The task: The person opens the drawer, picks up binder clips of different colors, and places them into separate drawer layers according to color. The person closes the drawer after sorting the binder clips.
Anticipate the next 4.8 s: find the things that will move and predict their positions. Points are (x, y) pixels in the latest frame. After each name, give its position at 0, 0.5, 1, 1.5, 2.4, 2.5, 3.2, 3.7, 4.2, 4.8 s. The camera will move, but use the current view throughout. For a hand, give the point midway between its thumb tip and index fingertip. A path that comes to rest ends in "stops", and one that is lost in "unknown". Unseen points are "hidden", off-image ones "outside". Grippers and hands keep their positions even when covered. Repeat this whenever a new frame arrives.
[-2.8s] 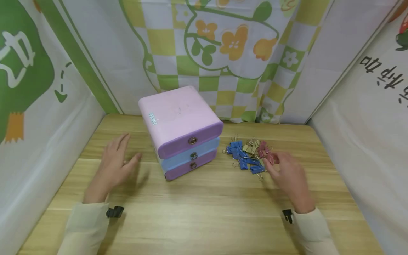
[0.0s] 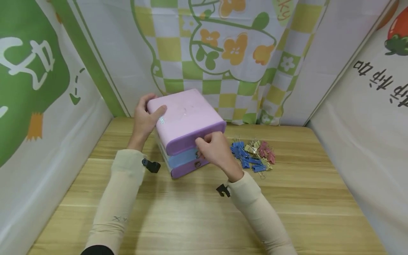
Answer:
purple top drawer: (196, 139) (197, 139) (199, 144) (201, 149) (204, 153) stops
right hand: (195, 146) (190, 147) (195, 153) (200, 160) (203, 170) (204, 171) (240, 175) (255, 171) (255, 170) (258, 167)

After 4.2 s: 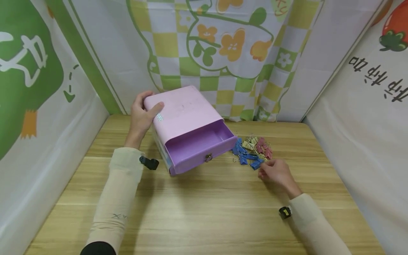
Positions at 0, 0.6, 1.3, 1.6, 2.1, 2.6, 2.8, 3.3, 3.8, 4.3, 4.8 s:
blue binder clip: (257, 164) (257, 166) (257, 151) (256, 133) (232, 124) (198, 133) (189, 141) (178, 153) stops
left hand: (153, 99) (153, 98) (153, 98) (153, 98) (153, 99) (153, 98) (153, 98) (153, 98) (153, 98) (152, 97) (161, 117)
right hand: (253, 166) (256, 163) (258, 148) (258, 130) (235, 120) (199, 128) (189, 134) (178, 147) (176, 150) (181, 146) (199, 130)

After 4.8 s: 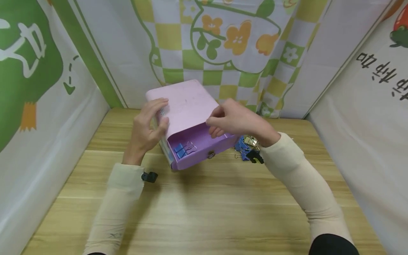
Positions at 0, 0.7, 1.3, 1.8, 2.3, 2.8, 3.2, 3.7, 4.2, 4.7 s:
blue binder clip: (244, 156) (244, 156) (244, 156) (244, 156) (243, 157) (242, 157) (242, 159) (243, 149) (248, 135) (243, 121)
right hand: (203, 126) (238, 122) (238, 149) (235, 150) (232, 147) (242, 155) (241, 157) (243, 149) (249, 134) (244, 123)

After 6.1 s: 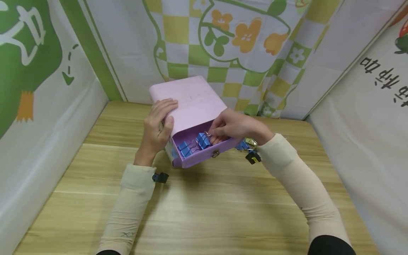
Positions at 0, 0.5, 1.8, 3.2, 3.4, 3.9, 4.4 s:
blue binder clip: (203, 140) (197, 146) stops
right hand: (206, 135) (200, 140) (228, 115) (239, 126) (236, 127) (233, 129) (234, 135)

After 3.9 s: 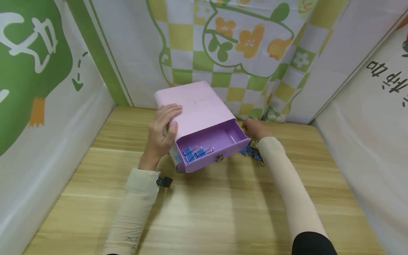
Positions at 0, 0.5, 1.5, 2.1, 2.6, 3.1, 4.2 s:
blue binder clip: hidden hidden (249, 125) (247, 119) (231, 130) (217, 141) (208, 146)
right hand: (237, 133) (238, 139) (250, 121) (250, 113) (232, 122) (217, 133) (211, 137)

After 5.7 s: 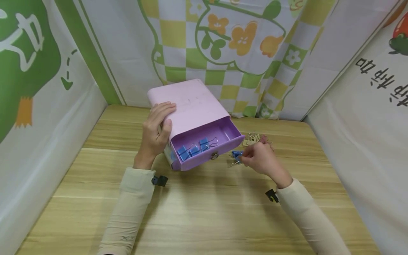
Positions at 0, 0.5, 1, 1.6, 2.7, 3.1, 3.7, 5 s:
blue binder clip: (239, 158) (240, 157) (237, 156) (241, 160) (253, 153) (255, 137) (244, 122) (213, 137)
right hand: (235, 159) (232, 164) (228, 163) (242, 166) (254, 152) (257, 137) (246, 123) (215, 131)

